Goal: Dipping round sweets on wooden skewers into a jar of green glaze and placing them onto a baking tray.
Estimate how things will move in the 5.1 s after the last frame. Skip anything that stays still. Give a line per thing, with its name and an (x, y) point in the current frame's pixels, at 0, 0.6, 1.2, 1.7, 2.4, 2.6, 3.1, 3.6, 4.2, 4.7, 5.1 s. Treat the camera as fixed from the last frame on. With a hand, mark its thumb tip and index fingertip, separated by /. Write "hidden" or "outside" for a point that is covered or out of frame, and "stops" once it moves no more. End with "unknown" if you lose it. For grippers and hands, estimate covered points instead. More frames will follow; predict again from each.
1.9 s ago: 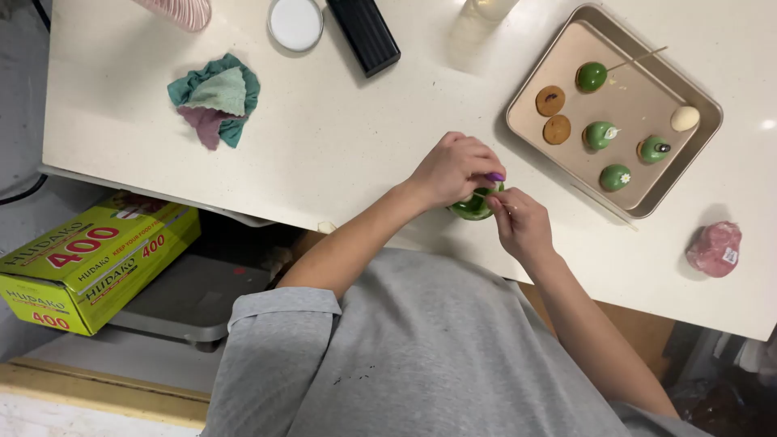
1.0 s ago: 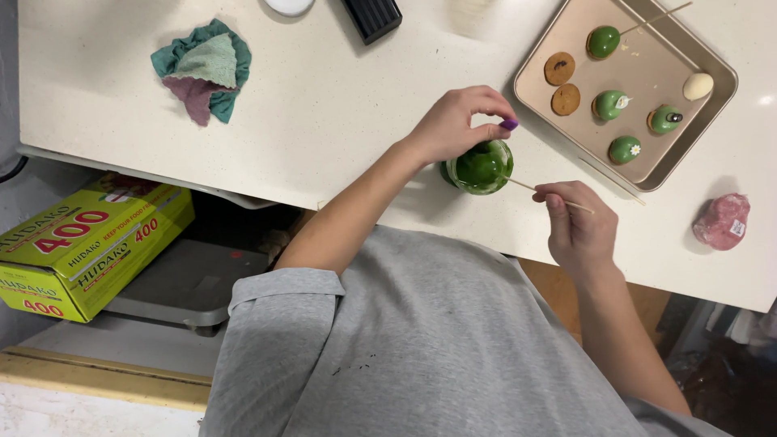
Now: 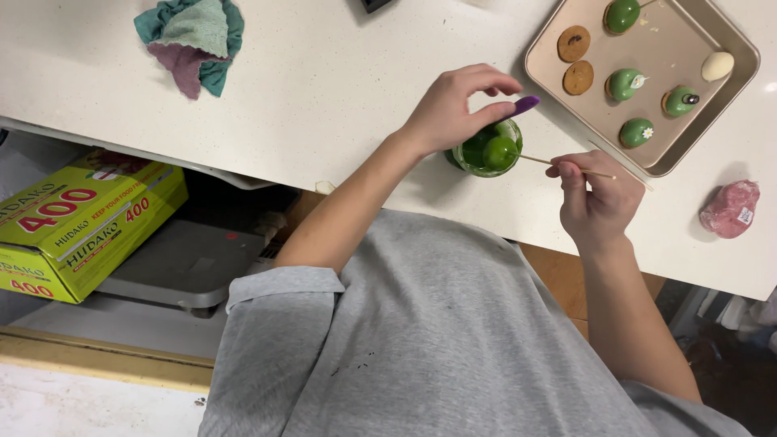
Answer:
green glazed sweet on a wooden skewer: (500, 152) (499, 148) (495, 147) (489, 145) (496, 153) (496, 154) (509, 157) (516, 170) (537, 162) (479, 149) (479, 151)
left hand: (510, 110)/(517, 93) (458, 157)/(454, 127) (468, 184)/(462, 122) (462, 186)/(458, 122) (475, 175)/(472, 115) stops
right hand: (563, 154)/(558, 165) (566, 147)/(561, 159) (552, 137)/(556, 149) (541, 138)/(544, 149) (508, 146)/(525, 147) (498, 147)/(518, 147) (518, 148)/(540, 150) (563, 160)/(573, 173) (635, 146)/(637, 165) (534, 135)/(537, 147) (487, 148)/(495, 148)

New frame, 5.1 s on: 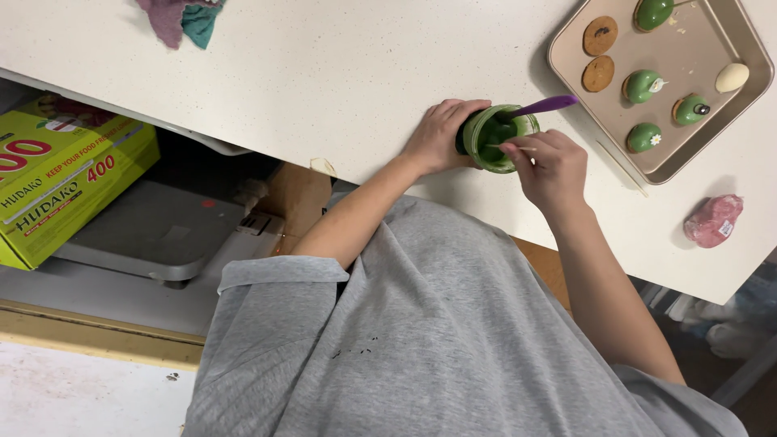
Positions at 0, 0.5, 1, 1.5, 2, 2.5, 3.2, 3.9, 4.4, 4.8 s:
green glazed sweet on a wooden skewer: (495, 146) (495, 142) (513, 148) (510, 142) (516, 143) (527, 143) (526, 143) (530, 143) (524, 144) (500, 146)
left hand: (482, 171)/(488, 106) (482, 172)/(489, 105) (483, 172)/(490, 105) (482, 172)/(488, 104) (465, 165)/(478, 96) (503, 175)/(515, 140) (507, 174)/(513, 135) (504, 164)/(504, 131) (497, 161)/(495, 119) (481, 157)/(477, 112)
right hand: (504, 144)/(512, 145) (551, 155)/(552, 162) (595, 155)/(586, 164) (591, 150)/(578, 161) (596, 156)/(587, 167) (594, 160)/(594, 172) (593, 160)/(590, 171) (600, 158)/(598, 172) (596, 171)/(592, 179) (557, 154)/(552, 162)

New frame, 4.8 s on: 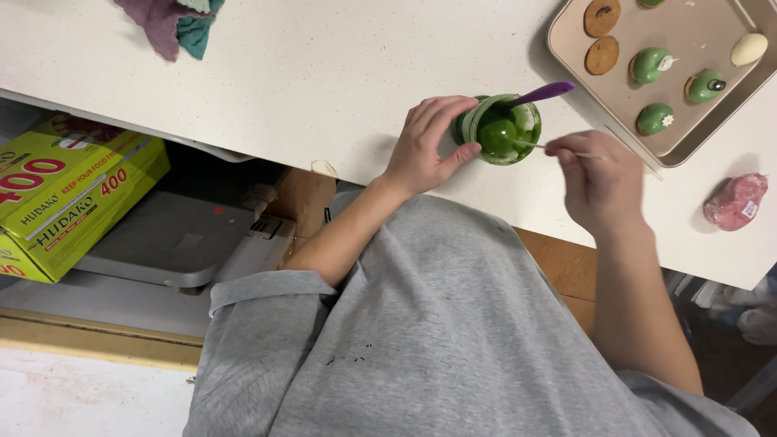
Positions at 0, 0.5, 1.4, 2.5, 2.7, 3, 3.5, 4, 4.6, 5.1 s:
green glazed sweet on a wooden skewer: (500, 137) (494, 134) (505, 131) (517, 140) (521, 137) (527, 136) (540, 146) (539, 142) (528, 146) (535, 150)
left hand: (482, 150)/(475, 104) (471, 143)/(466, 104) (472, 148)/(469, 112) (464, 173)/(462, 139) (463, 170)/(461, 136) (465, 167)/(461, 133) (458, 166)/(454, 132) (450, 162)/(445, 127) (443, 157)/(436, 125) (445, 153)/(439, 121)
right hand: (559, 142)/(555, 151) (518, 144)/(514, 142) (594, 193)/(580, 186) (565, 211)/(563, 209) (566, 210)/(566, 210) (577, 211)/(575, 211) (597, 184)/(601, 197) (594, 146)/(602, 163) (586, 131)/(589, 147) (578, 143)/(588, 157)

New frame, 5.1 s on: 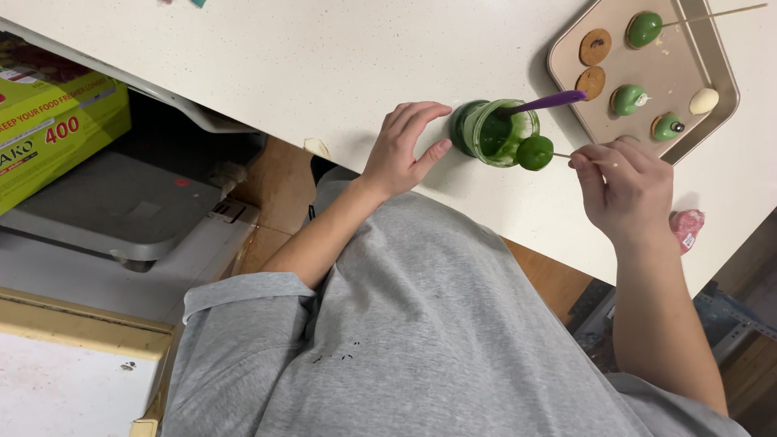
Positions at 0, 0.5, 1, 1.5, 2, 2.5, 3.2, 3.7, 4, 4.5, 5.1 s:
green glazed sweet on a wooden skewer: (535, 153) (537, 161) (542, 157) (539, 148) (551, 153) (554, 152) (549, 149) (562, 151) (536, 151) (530, 143) (536, 150)
right hand: (577, 150)/(584, 164) (588, 164)/(594, 174) (604, 154)/(617, 160) (594, 136)/(606, 153) (603, 148)/(617, 167) (645, 151)/(646, 163) (601, 155)/(617, 176) (663, 156)/(670, 182) (636, 153)/(631, 167) (590, 153)/(600, 166) (584, 159)/(598, 170)

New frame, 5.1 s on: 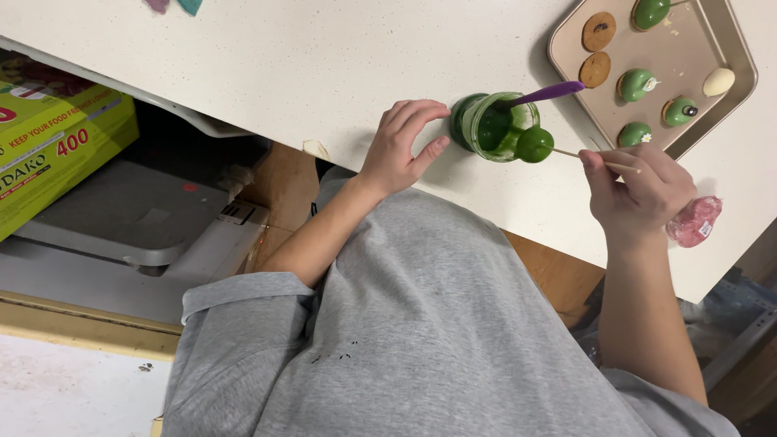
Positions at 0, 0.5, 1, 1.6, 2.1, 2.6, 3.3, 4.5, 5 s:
green glazed sweet on a wooden skewer: (535, 144) (552, 156) (529, 148) (548, 162) (560, 153) (550, 150) (723, 119) (630, 11) (625, 12)
left hand: (449, 141)/(447, 116) (450, 142)/(448, 117) (449, 142)/(447, 116) (450, 143)/(447, 117) (453, 143)/(452, 117) (441, 127)/(437, 105) (393, 87)/(374, 68) stops
right hand: (585, 152)/(600, 163) (602, 163)/(623, 179) (579, 162)/(599, 173) (600, 171)/(620, 180) (670, 165)/(662, 172) (681, 141)/(658, 159) outside (683, 6)/(686, 20) (679, 4)/(680, 18)

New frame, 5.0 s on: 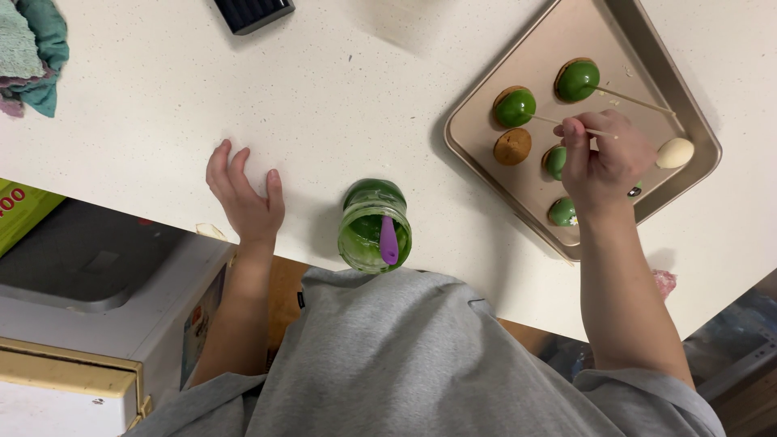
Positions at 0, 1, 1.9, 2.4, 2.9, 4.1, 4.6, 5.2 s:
bare wooden skewer: (537, 239) (537, 239) (537, 239) (537, 239) (537, 239) (530, 246) (533, 240) outside
left hand: (272, 170)/(246, 151) (272, 169)/(248, 152) (272, 169)/(249, 152) (272, 169)/(248, 152) (274, 170)/(248, 151) (259, 196)/(271, 205) (422, 321)/(422, 319) (745, 299)/(760, 288)
right hand: (569, 111)/(572, 125) (568, 105)/(566, 119) (576, 102)/(577, 121) (579, 103)/(579, 119) (565, 165)/(571, 153) (559, 298)/(561, 293) (564, 288)/(568, 285) outside

